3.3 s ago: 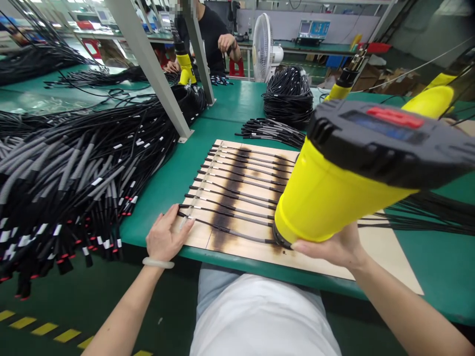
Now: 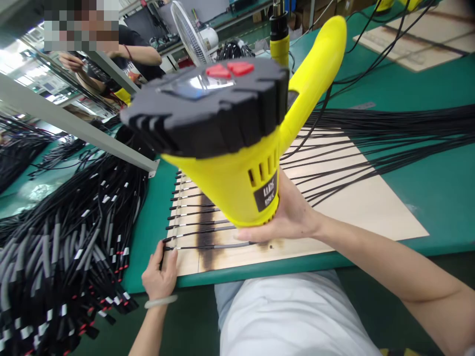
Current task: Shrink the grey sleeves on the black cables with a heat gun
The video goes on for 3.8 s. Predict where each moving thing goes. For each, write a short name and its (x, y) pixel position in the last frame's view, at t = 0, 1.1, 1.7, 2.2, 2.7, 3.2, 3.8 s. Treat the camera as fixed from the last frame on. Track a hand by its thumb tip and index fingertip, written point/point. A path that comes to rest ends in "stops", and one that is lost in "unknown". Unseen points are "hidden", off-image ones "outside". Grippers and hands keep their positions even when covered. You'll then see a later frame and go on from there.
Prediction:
yellow heat gun: (234, 143) (231, 140) (238, 165) (239, 160) (240, 156) (229, 156) (247, 132)
right hand: (239, 246)/(252, 176) (240, 250)/(249, 180) (243, 256)/(248, 178) unknown

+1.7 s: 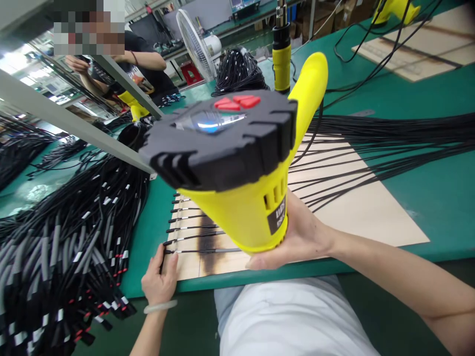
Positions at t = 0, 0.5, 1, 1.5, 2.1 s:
yellow heat gun: (241, 168) (242, 163) (243, 159) (232, 159) (250, 136)

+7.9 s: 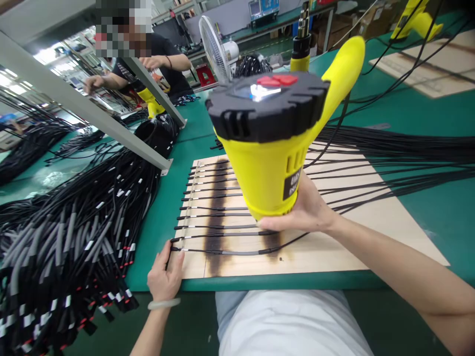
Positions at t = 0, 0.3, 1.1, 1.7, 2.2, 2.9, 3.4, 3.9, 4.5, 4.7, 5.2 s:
yellow heat gun: (271, 143) (274, 135) (258, 131) (273, 159) (274, 182) (135, 204) (116, 198) (125, 193) (130, 189) stops
bunch of black cables with grey sleeves: (239, 208) (239, 208) (239, 208) (239, 208) (239, 208) (239, 208) (239, 208) (239, 208) (239, 208) (222, 194) (214, 199)
left hand: (180, 253)/(168, 242) (180, 253)/(169, 242) (180, 255)/(169, 242) (181, 255)/(169, 243) (181, 256)/(168, 242) (163, 242)/(162, 233) (140, 201)/(116, 191) (149, 189)/(131, 189) (175, 246)/(169, 226) (185, 259)/(191, 255) (189, 234)/(195, 234)
right hand: (258, 220)/(268, 168) (254, 204)/(267, 156) (244, 198)/(254, 156) (253, 240)/(258, 193) (251, 260)/(254, 219) (161, 241)/(164, 203) (231, 116)/(216, 132) (304, 199)/(298, 190) (296, 242)/(289, 216) (295, 241)/(289, 216) (295, 234)/(293, 209)

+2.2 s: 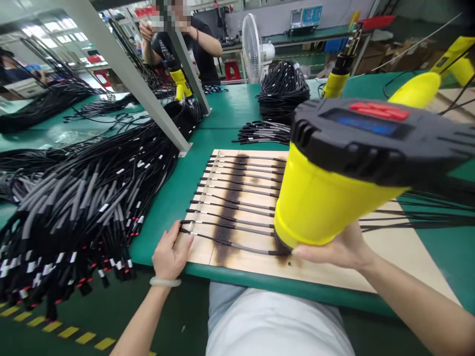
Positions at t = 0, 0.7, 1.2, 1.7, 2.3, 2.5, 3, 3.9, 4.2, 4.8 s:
yellow heat gun: (345, 178) (208, 169) (155, 164) (153, 163) (157, 159) stops
bunch of black cables with grey sleeves: (256, 204) (256, 204) (256, 204) (256, 204) (256, 204) (262, 204) (258, 207) (260, 205) (257, 198) (257, 182)
left hand: (191, 236)/(180, 221) (200, 215)/(213, 204) (170, 173)/(150, 158) (173, 165)/(155, 161) (190, 225)/(188, 205) (196, 240)/(202, 237) (203, 217)/(208, 218) (207, 201)/(213, 202) (202, 196)/(210, 194) (208, 176)/(215, 174)
right hand: (292, 250)/(299, 212) (208, 212)/(211, 177) (284, 111)/(261, 124) (326, 208)/(319, 199) (309, 248)/(308, 221) (308, 247)/(308, 221) (310, 240)/(312, 215) (309, 226)/(313, 204) (308, 216)/(314, 194) (306, 199)/(313, 180)

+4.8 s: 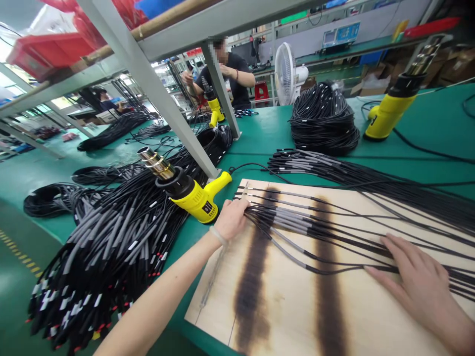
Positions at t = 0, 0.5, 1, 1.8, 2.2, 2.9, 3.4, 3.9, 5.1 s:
bunch of black cables with grey sleeves: (297, 223) (296, 219) (298, 216) (317, 228) (334, 286) (409, 334) (419, 326) (380, 321) hidden
left hand: (242, 214)/(249, 211) (249, 201)/(252, 202) (254, 191)/(256, 192) (262, 191)/(268, 195) (264, 265)/(278, 261) (269, 249)/(280, 250) (270, 249)/(280, 250) (256, 238)/(263, 238) (332, 262)/(335, 229)
right hand: (372, 267)/(383, 238) (367, 247)/(376, 223) (367, 248)/(375, 224) (336, 259)/(362, 225) (345, 255)/(358, 231) outside outside outside/(427, 342) unknown

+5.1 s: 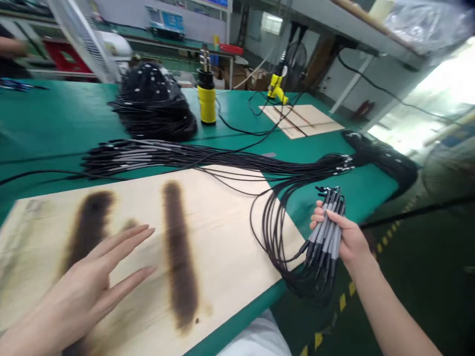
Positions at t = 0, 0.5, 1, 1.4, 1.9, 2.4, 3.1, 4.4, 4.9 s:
bunch of black cables with grey sleeves: (323, 247) (375, 204) (350, 200) (266, 188) (266, 188) (266, 188) (266, 188) (266, 188) hidden
bunch of black cables with grey sleeves: hidden hidden hidden hidden (182, 168) (175, 166) (160, 195) (143, 220) (134, 278)
right hand: (325, 211)/(320, 204) (366, 183)/(367, 181) (321, 175)/(334, 171) (224, 182)/(222, 169) (206, 175)/(208, 170) (200, 166)/(203, 161) (191, 191)/(193, 195) (181, 183)/(187, 185) (175, 229)/(172, 220)

